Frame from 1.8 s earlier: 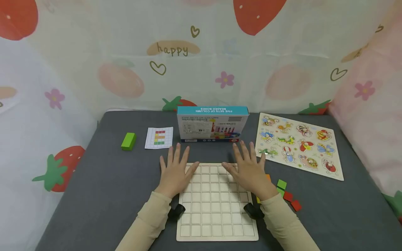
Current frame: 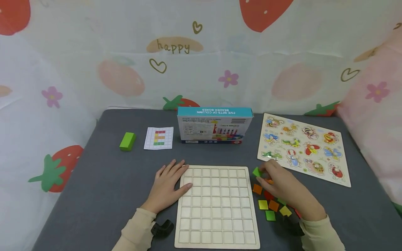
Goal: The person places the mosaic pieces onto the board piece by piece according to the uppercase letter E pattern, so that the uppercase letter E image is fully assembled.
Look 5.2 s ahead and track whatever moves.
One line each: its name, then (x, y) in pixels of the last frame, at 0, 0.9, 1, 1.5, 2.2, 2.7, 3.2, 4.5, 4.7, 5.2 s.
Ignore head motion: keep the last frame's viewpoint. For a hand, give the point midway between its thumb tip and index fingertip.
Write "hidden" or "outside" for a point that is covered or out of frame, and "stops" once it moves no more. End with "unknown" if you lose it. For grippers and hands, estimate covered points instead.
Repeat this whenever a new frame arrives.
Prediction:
green square mosaic tile: (257, 172) (200, 180) (198, 180) stops
red square mosaic tile: (298, 214) (298, 214) (298, 214) (298, 214) hidden hidden (300, 210) (290, 194) (281, 190) (239, 179)
right hand: (252, 173) (199, 178) (198, 179) (195, 179) (229, 174) (272, 190) (286, 203) (281, 194) (271, 190) (234, 180)

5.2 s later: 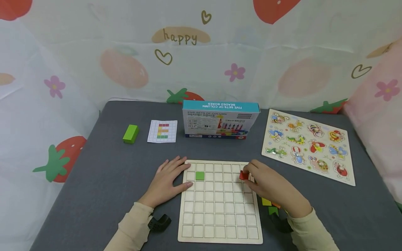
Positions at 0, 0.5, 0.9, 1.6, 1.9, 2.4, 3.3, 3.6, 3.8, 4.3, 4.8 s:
green square mosaic tile: (200, 176) (200, 176) (200, 176) (200, 176) (199, 176) (200, 174) (209, 177) stops
red square mosaic tile: (244, 176) (219, 176) (218, 176) hidden hidden hidden hidden (218, 177) stops
right hand: (238, 176) (216, 175) (214, 175) (204, 174) (198, 174) (199, 169) (205, 171) (225, 176) (246, 179) (282, 194) (283, 197)

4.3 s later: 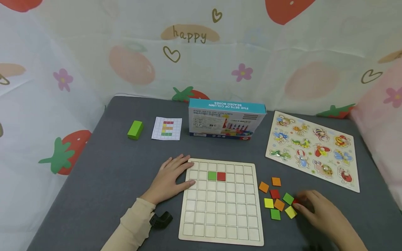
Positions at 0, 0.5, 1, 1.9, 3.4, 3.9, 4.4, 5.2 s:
red square mosaic tile: (296, 204) (296, 203) (298, 201) (248, 178) (230, 177) stops
right hand: (284, 196) (285, 199) (286, 199) (244, 180) (225, 175) (247, 178) (282, 202) (283, 205)

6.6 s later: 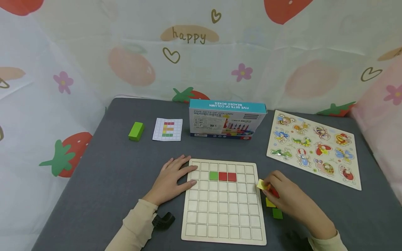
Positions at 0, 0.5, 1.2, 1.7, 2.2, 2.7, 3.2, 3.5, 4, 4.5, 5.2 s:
yellow square mosaic tile: (262, 185) (229, 187) (214, 186) stops
green square mosaic tile: (289, 197) (289, 197) (289, 197) (289, 197) (289, 197) (289, 197) (289, 197) (289, 197) (289, 197) (288, 196) (286, 190)
right hand: (256, 186) (227, 187) (211, 185) (210, 184) (210, 185) (221, 189) (262, 190) (275, 193) (279, 196) (279, 194) (277, 190)

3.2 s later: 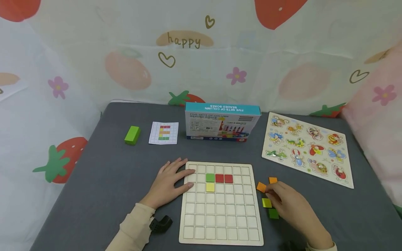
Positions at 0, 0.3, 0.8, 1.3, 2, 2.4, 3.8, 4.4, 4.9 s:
green square mosaic tile: (284, 197) (284, 197) (284, 197) (284, 195) (281, 189) (260, 188) (210, 198) stops
right hand: (258, 191) (271, 194) (275, 196) (275, 195) (273, 191) (255, 189) (207, 197) (207, 197) (224, 188)

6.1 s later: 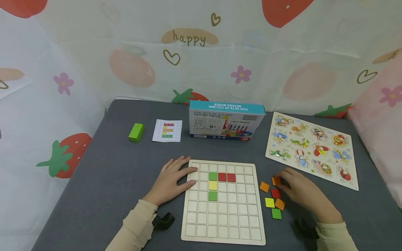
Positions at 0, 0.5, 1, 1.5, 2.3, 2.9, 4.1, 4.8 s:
orange square mosaic tile: (276, 181) (274, 180) (272, 178) (258, 182) (232, 189) (223, 195) stops
right hand: (268, 180) (267, 181) (266, 178) (252, 182) (229, 188) (220, 194) (228, 190) (260, 194)

